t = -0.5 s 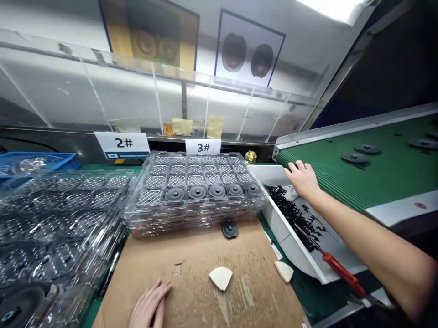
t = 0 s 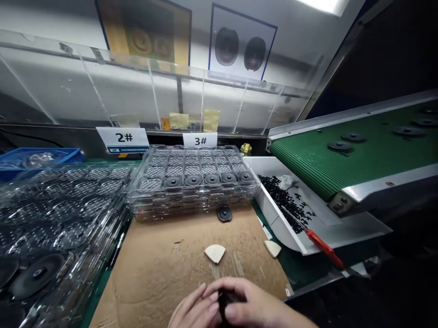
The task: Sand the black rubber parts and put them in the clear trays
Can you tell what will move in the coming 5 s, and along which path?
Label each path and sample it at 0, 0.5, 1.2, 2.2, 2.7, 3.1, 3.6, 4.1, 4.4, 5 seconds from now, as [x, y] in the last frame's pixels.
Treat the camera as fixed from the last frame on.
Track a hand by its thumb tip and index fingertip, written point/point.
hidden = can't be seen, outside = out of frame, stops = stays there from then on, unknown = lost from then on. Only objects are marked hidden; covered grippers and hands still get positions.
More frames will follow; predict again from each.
black rubber disc: [225, 305] [216, 304] [177, 265] [200, 264] [212, 272] [212, 272] [212, 272] [201, 265] [203, 276] [199, 272]
white wedge sanding sponge: [215, 252] [215, 252] [205, 271] [195, 262] [225, 269] [210, 275] [225, 254] [216, 254] [213, 265] [228, 261]
right hand: [230, 327]/[202, 304] [212, 275]/[198, 275] [209, 263]/[201, 260] [208, 263]/[193, 253] [232, 270]/[218, 264] [219, 275]/[208, 279] [227, 261]/[225, 243] [221, 252]/[215, 245] [224, 260]/[208, 267] [229, 256]/[224, 249]

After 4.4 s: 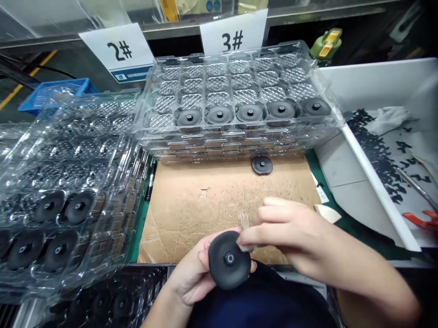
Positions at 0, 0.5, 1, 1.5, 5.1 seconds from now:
black rubber disc: [229, 260] [223, 256] [215, 241] [221, 257] hidden
white wedge sanding sponge: [245, 244] [262, 225] [206, 238] [217, 271] [211, 229]
left hand: [213, 257]/[244, 240] [208, 261]/[232, 226] [202, 256]/[204, 217] [219, 251]/[230, 225] unknown
right hand: [264, 244]/[238, 252] [266, 224]/[259, 209] [215, 252]/[195, 234] [231, 278]/[200, 285] [239, 244]/[212, 229]

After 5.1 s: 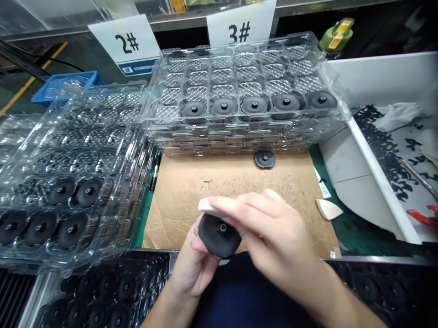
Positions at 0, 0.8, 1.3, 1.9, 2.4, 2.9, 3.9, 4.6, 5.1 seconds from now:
black rubber disc: hidden [215, 226] [228, 240] [235, 234] [234, 222] [213, 218] [236, 245] outside outside
white wedge sanding sponge: [214, 209] [211, 247] [240, 225] [247, 187] [264, 205] [249, 211] [255, 207] stops
right hand: [239, 226]/[214, 210] [224, 252]/[202, 236] [256, 244]/[230, 230] [260, 199]/[243, 189] [264, 214]/[254, 192] [258, 212]/[250, 200] [252, 264]/[244, 246] outside unknown

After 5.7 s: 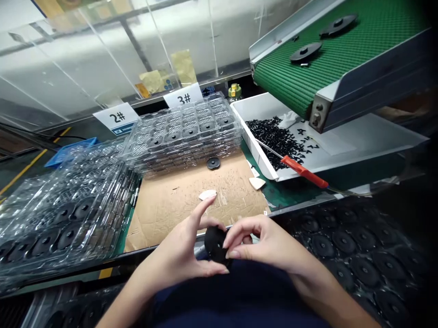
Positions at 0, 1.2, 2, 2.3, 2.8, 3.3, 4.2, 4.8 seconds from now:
black rubber disc: [217, 246] [182, 181] [164, 194] [157, 196] [154, 204] [167, 202] outside [422, 289]
left hand: [225, 271]/[213, 198] [196, 216]/[186, 178] [180, 222]/[173, 183] [171, 222]/[170, 186] [168, 234]/[178, 192] [181, 234]/[182, 191] [256, 230]/[256, 224] [251, 235]/[259, 230]
right hand: [228, 259]/[225, 248] [200, 199]/[203, 197] [184, 209]/[175, 208] [179, 211]/[175, 204] [171, 217]/[165, 212] [185, 219]/[183, 216] [407, 313]/[404, 312] [344, 250]/[339, 243]

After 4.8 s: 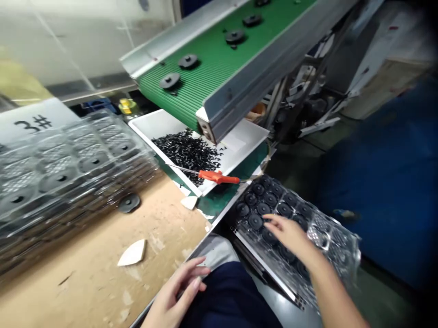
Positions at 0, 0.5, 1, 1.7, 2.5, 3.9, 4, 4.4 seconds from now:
black rubber disc: [170, 81] [170, 81] [160, 91] outside outside outside outside outside
white wedge sanding sponge: [133, 253] [133, 253] [133, 253] [133, 253] [91, 268] outside outside [102, 291]
right hand: [265, 223]/[262, 218] [152, 197]/[140, 195] [128, 98]/[133, 81] outside [84, 281]/[70, 279] outside outside [108, 286]/[94, 287]

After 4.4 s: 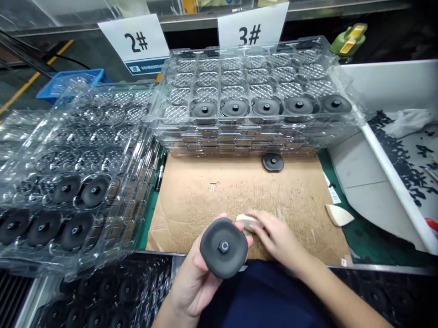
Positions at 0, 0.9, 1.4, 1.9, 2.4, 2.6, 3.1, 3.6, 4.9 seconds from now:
black rubber disc: [224, 248] [226, 233] [228, 246] [234, 252] [230, 252] [240, 258] [219, 237] [218, 243] [230, 256]
white wedge sanding sponge: [247, 221] [248, 229] [215, 219] [215, 233] [252, 210] [234, 233] [241, 257] [264, 224] [245, 193]
left hand: [201, 254]/[223, 218] [209, 242]/[214, 206] [213, 242]/[213, 217] [214, 255]/[225, 217] [203, 257]/[222, 220] [211, 265]/[228, 222] [211, 253]/[202, 213] [198, 251]/[204, 213] [197, 271]/[221, 220]
right hand: [258, 226]/[247, 216] [252, 224]/[242, 215] [231, 238]/[211, 219] [251, 231]/[223, 230] [261, 216]/[249, 203] [278, 247]/[255, 224] [254, 265]/[232, 238] [271, 223]/[259, 206] [261, 204]/[240, 195]

